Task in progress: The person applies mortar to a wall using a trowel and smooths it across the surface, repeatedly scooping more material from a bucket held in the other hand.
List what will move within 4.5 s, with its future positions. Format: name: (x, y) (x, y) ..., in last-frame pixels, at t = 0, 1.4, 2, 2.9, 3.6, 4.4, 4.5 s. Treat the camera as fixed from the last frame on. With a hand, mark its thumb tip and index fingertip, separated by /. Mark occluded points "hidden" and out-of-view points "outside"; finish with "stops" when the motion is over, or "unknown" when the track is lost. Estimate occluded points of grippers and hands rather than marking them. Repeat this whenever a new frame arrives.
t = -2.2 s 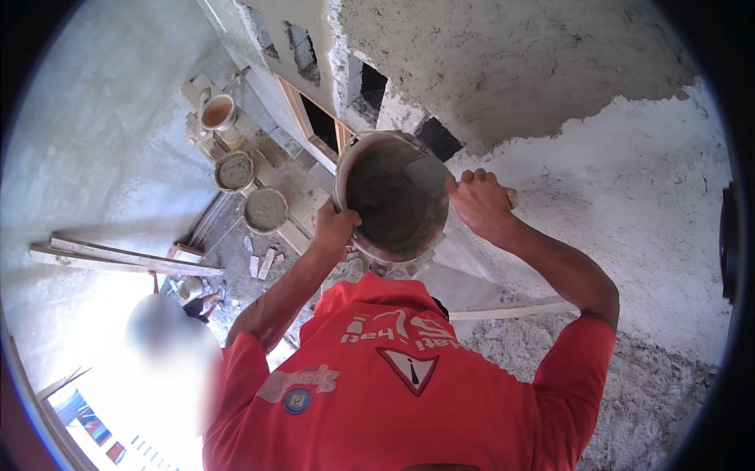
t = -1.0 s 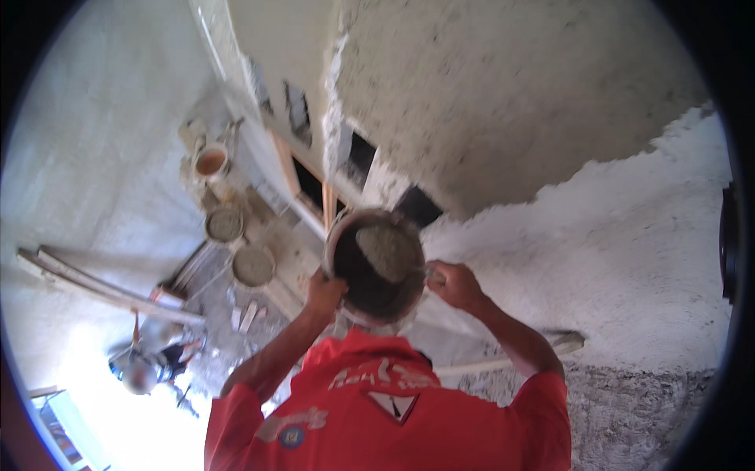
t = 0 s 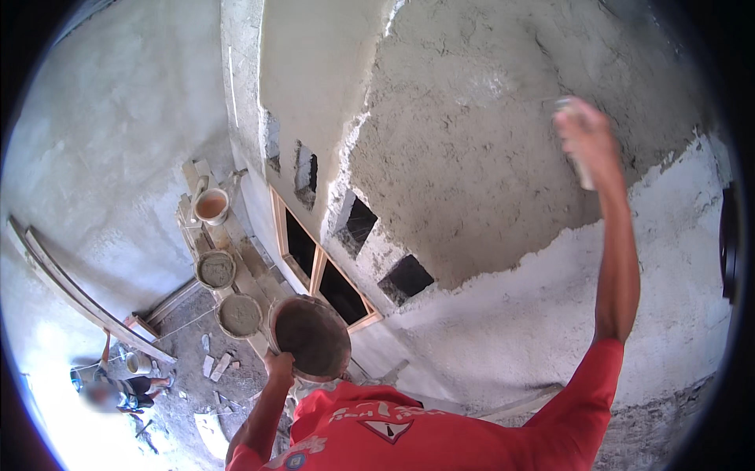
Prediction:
mortar-stained plastic bucket: (310, 338) (358, 326) (357, 320) (324, 331) (341, 328) (328, 331) (327, 331)
trowel with wooden handle: (551, 104) (366, 347) (380, 327) (544, 38) (591, 108) (658, 101) (659, 101)
left hand: (289, 357)/(282, 346) (331, 338)/(330, 323) (324, 338)/(323, 328) (304, 350)/(297, 338) (315, 344)/(310, 331) (305, 346)/(297, 332) (305, 346)/(296, 332)
right hand: (559, 112)/(564, 99) (383, 362)/(380, 345) (402, 344)/(398, 327) (590, 76)/(564, 51) (599, 133)/(597, 117) (685, 141)/(689, 117) (688, 144)/(692, 119)

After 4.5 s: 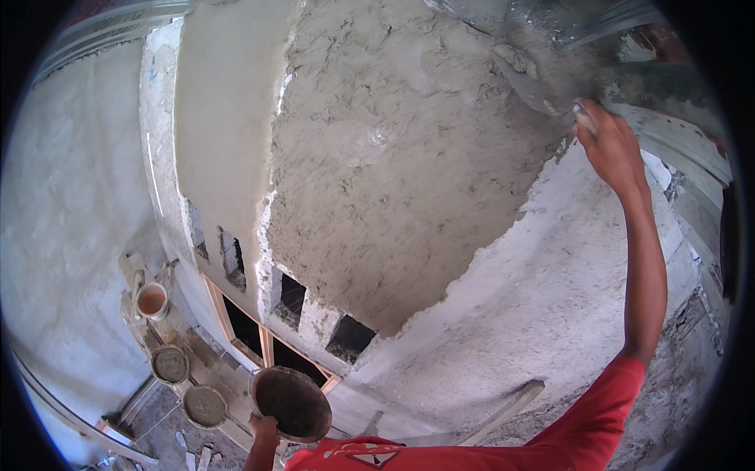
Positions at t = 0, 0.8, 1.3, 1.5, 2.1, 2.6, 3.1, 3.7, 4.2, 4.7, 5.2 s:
mortar-stained plastic bucket: (290, 404) (301, 408) (301, 408) (306, 399) (311, 388) (305, 386) (291, 389) (269, 406) (282, 394) (296, 375) (308, 373)
trowel with wooden handle: (545, 101) (584, 109) (376, 363) (344, 367) (323, 405) (331, 385) (314, 337) (438, 152) (321, 369) (313, 372) (329, 395)
left hand: (273, 422)/(262, 411) (278, 426)/(268, 415) (283, 426)/(274, 416) (281, 416)/(273, 405) (289, 405)/(278, 388) (283, 408)/(274, 393) (272, 413)/(264, 400) (254, 428)/(246, 417) (261, 414)/(252, 401) (272, 394)/(266, 378) (285, 392)/(277, 374)
right hand: (583, 128)/(584, 102) (580, 144)/(580, 124) (416, 361)/(405, 349) (367, 374)/(358, 365) (339, 411)/(329, 401) (353, 396)/(350, 382) (358, 350)/(349, 325) (440, 187)/(446, 169) (351, 372)/(344, 363) (339, 378)/(326, 373) (343, 401)/(338, 389)

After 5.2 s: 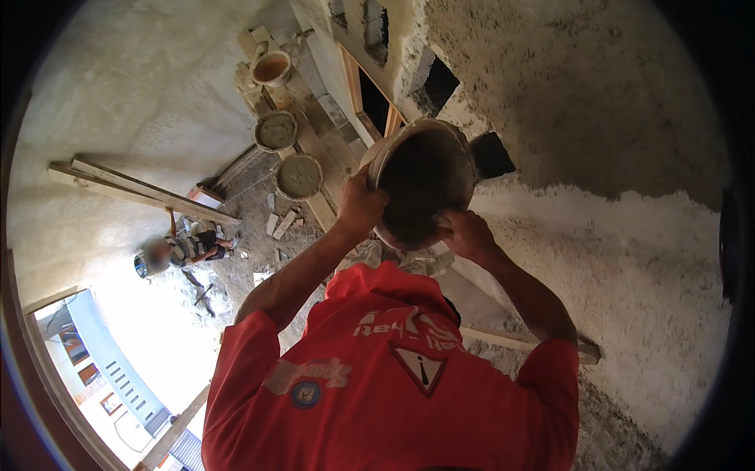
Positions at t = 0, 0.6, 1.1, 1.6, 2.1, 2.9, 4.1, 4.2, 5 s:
mortar-stained plastic bucket: (421, 184) (407, 143) (348, 121) (328, 130) (350, 95) (359, 96) (323, 107) (321, 110) (341, 104)
trowel with wooden handle: (432, 217) (434, 167) (363, 73) outside (398, 93) (380, 132) outside outside outside
left hand: (383, 196)/(383, 170) (368, 154)/(371, 135) (325, 127)/(321, 114) (304, 145)/(301, 134) (323, 107)/(322, 89) (325, 107)/(327, 92) (292, 124)/(292, 110) (292, 126)/(292, 112) (309, 117)/(312, 102)
right hand: (442, 232)/(444, 215) (452, 192)/(459, 172) (415, 89)/(414, 64) outside (423, 105)/(420, 98) (400, 151)/(402, 134) outside outside (453, 6)/(467, 4)

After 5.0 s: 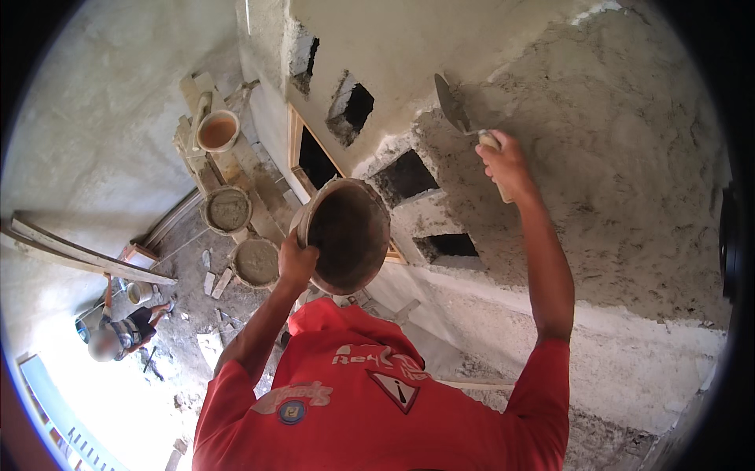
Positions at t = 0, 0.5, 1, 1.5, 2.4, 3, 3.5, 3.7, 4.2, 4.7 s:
mortar-stained plastic bucket: (343, 235) (339, 238) (353, 246) (390, 252) (409, 250) (388, 235) (357, 239) stops
trowel with wooden handle: (468, 131) (508, 134) (601, 169) (451, 265) (420, 271) (501, 224) (647, 133) hidden (619, 106) (690, 125)
left hand: (312, 252)/(307, 228) (306, 253)/(302, 230) (319, 261)/(315, 239) (357, 260)/(355, 236) (374, 259)/(373, 230) (350, 247)/(349, 219) (320, 253)/(319, 230) stops
right hand: (478, 147)/(485, 137) (536, 186)/(546, 156) (590, 216)/(596, 192) (476, 285)/(472, 272) (436, 297)/(437, 277) (538, 276)/(549, 239) (674, 179)/(668, 145) unknown

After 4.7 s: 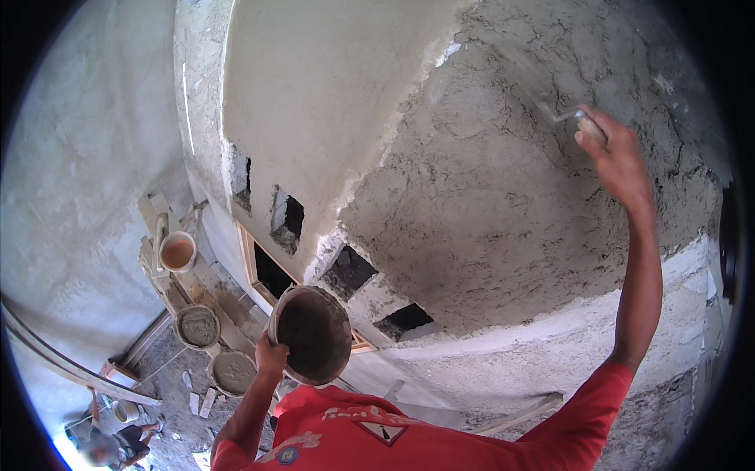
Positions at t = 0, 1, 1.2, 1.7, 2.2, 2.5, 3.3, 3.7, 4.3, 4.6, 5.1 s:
mortar-stained plastic bucket: (310, 334) (294, 342) (299, 339) (303, 339) (306, 344) (322, 352) (377, 368) (393, 351) (386, 347) (383, 342) (353, 329)
trowel with wooden handle: (547, 106) (556, 84) (428, 152) (493, 81) (600, 72) (680, 150) (448, 365) (418, 340) (383, 358) (390, 345) (449, 257)
left hand: (283, 350)/(277, 332) (270, 357)/(261, 337) (271, 353)/(265, 336) (275, 353)/(267, 336) (280, 357)/(273, 341) (294, 367)/(288, 350) (354, 383)/(345, 367) (365, 361)/(362, 340) (360, 359)/(351, 334) (350, 354)/(346, 334) (325, 350)/(315, 329)
right hand: (583, 134)/(585, 107) (549, 125)/(551, 102) (469, 166)/(469, 140) (530, 96)/(530, 78) (637, 120)/(638, 85) (686, 200)/(666, 132) (481, 360)/(473, 347) (437, 349)/(434, 342) (398, 371)/(395, 354) (409, 365)/(408, 349) (493, 296)/(494, 256)

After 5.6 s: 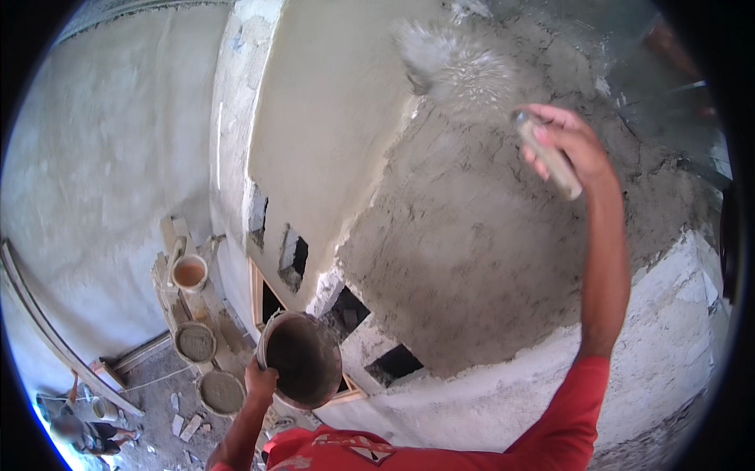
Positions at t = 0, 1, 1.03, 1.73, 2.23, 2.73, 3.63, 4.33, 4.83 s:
mortar-stained plastic bucket: (300, 359) (343, 343) (344, 343) (350, 353) (356, 353) (352, 353) (338, 340) (296, 344) (300, 355)
trowel with wooden handle: (493, 100) (361, 350) (360, 349) (369, 348) (393, 351) (361, 371) (369, 340) (502, 76) (510, 106)
left hand: (273, 374)/(269, 357) (311, 361)/(306, 337) (312, 360)/(307, 335) (317, 362)/(316, 340) (325, 359)/(323, 333) (327, 363)/(323, 333) (303, 351)/(303, 330) (267, 358)/(262, 339) (273, 369)/(268, 351)
right hand: (549, 132)/(531, 115) (365, 368)/(367, 353) (365, 365)/(366, 349) (391, 367)/(384, 353) (417, 365)/(418, 356) (372, 382)/(372, 372) (399, 361)/(401, 347) (538, 109)/(514, 76) (524, 116)/(530, 100)

